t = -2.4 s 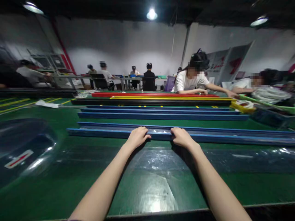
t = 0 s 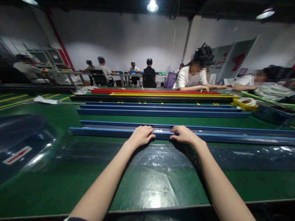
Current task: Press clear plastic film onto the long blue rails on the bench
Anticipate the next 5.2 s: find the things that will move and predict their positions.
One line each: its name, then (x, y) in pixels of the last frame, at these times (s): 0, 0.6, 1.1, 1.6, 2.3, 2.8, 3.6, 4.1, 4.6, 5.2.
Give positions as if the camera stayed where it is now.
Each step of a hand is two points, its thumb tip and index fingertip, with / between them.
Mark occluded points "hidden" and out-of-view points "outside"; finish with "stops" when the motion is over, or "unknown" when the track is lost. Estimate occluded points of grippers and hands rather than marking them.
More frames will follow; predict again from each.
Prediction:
long blue rail with clear film: (166, 133) (166, 133) (166, 133) (166, 133) (166, 133) (166, 133) (166, 133) (166, 133) (171, 133) (173, 134)
left hand: (155, 136)/(153, 134) (155, 136)/(153, 134) (155, 136)/(154, 133) (156, 136)/(154, 133) (156, 135)/(154, 133) (155, 135)/(154, 133) (155, 136)/(152, 135) (155, 136)/(152, 135) (152, 136)/(148, 135) (139, 136)/(135, 136)

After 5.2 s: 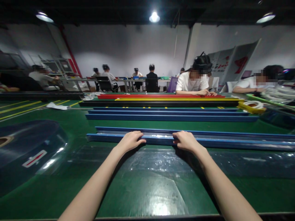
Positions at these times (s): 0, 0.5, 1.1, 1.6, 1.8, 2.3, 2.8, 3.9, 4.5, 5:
long blue rail with clear film: (179, 138) (179, 138) (179, 139) (179, 138) (179, 138) (179, 138) (179, 138) (180, 139) (189, 139) (188, 139)
right hand: (176, 141)/(176, 141) (166, 142)/(168, 141) (166, 142)/(168, 141) (166, 142)/(167, 141) (166, 142)/(167, 141) (166, 142)/(168, 141) (166, 142)/(168, 142) (167, 141)/(169, 142) (176, 141)/(177, 141) (174, 142)/(177, 142)

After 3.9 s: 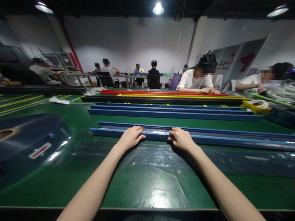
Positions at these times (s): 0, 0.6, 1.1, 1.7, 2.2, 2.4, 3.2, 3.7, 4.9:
long blue rail with clear film: (183, 136) (192, 136) (191, 136) (188, 137) (187, 137) (187, 137) (187, 137) (187, 137) (181, 137)
left hand: (145, 136)/(144, 134) (149, 137)/(147, 134) (146, 137)/(143, 134) (146, 137)/(143, 134) (145, 137)/(142, 135) (143, 137)/(139, 135) (140, 136)/(135, 136) (140, 136)/(135, 135) (110, 128)/(110, 134)
right hand: (170, 138)/(171, 139) (178, 138)/(180, 138) (177, 139)/(180, 139) (161, 139)/(163, 137) (149, 139)/(152, 138) (149, 139)/(151, 138) (149, 139)/(151, 138) (149, 138)/(152, 138) (142, 138)/(145, 138)

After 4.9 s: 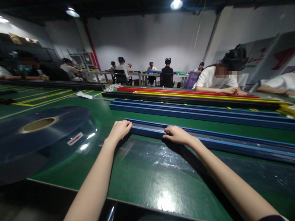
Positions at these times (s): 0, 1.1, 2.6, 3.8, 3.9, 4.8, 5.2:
long blue rail with clear film: (208, 140) (201, 139) (210, 141) (188, 131) (188, 130) (184, 121) (182, 122)
left hand: (132, 123)/(131, 129) (126, 123)/(126, 128) (186, 138)/(181, 138) (152, 126)/(151, 125) (159, 127)/(157, 125) (161, 117)/(159, 119) (161, 116)/(159, 118)
right hand: (163, 136)/(165, 137) (137, 134)/(139, 131) (220, 143)/(220, 144) (205, 135)/(207, 134) (204, 134)/(206, 134) (193, 121)/(197, 122) (192, 121)/(196, 122)

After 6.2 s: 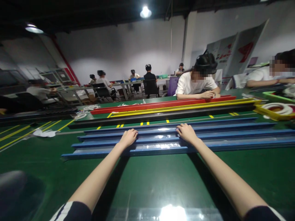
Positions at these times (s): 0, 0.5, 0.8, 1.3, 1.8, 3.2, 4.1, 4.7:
long blue rail: (163, 130) (162, 130) (162, 129) (161, 128) (161, 128) (161, 135) (171, 165) (165, 163)
left hand: (137, 133)/(139, 133) (139, 131)/(139, 133) (139, 131)/(138, 133) (139, 129)/(139, 132) (140, 129)/(139, 129) (135, 136)/(134, 136) (142, 168)/(141, 168) (136, 167)/(135, 167)
right hand: (177, 129)/(177, 129) (178, 128)/(178, 129) (178, 128)/(178, 129) (176, 128)/(177, 129) (177, 125)/(177, 127) (187, 131)/(190, 132) (204, 164)/(207, 164) (191, 165)/(196, 166)

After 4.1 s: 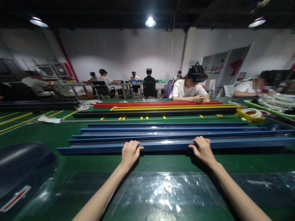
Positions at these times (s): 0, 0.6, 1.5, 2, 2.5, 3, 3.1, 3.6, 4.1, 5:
long blue rail: (165, 145) (160, 145) (146, 144) (147, 145) (149, 144) (149, 145) (149, 144) (149, 146) (144, 150) (134, 149)
left hand: (142, 146)/(141, 147) (137, 147)/(135, 148) (147, 147)/(147, 145) (144, 146)/(144, 145) (145, 146)/(144, 145) (148, 146)/(145, 145) (148, 146)/(145, 145) (149, 147)/(146, 146) (155, 153)/(150, 151) (141, 147)/(137, 150)
right hand: (190, 145)/(192, 145) (180, 147)/(184, 149) (157, 146)/(156, 147) (165, 146)/(163, 143) (180, 146)/(180, 142) (184, 145)/(184, 142) (184, 145)/(185, 143) (186, 145)/(186, 147) (174, 153)/(169, 150) (179, 150)/(182, 148)

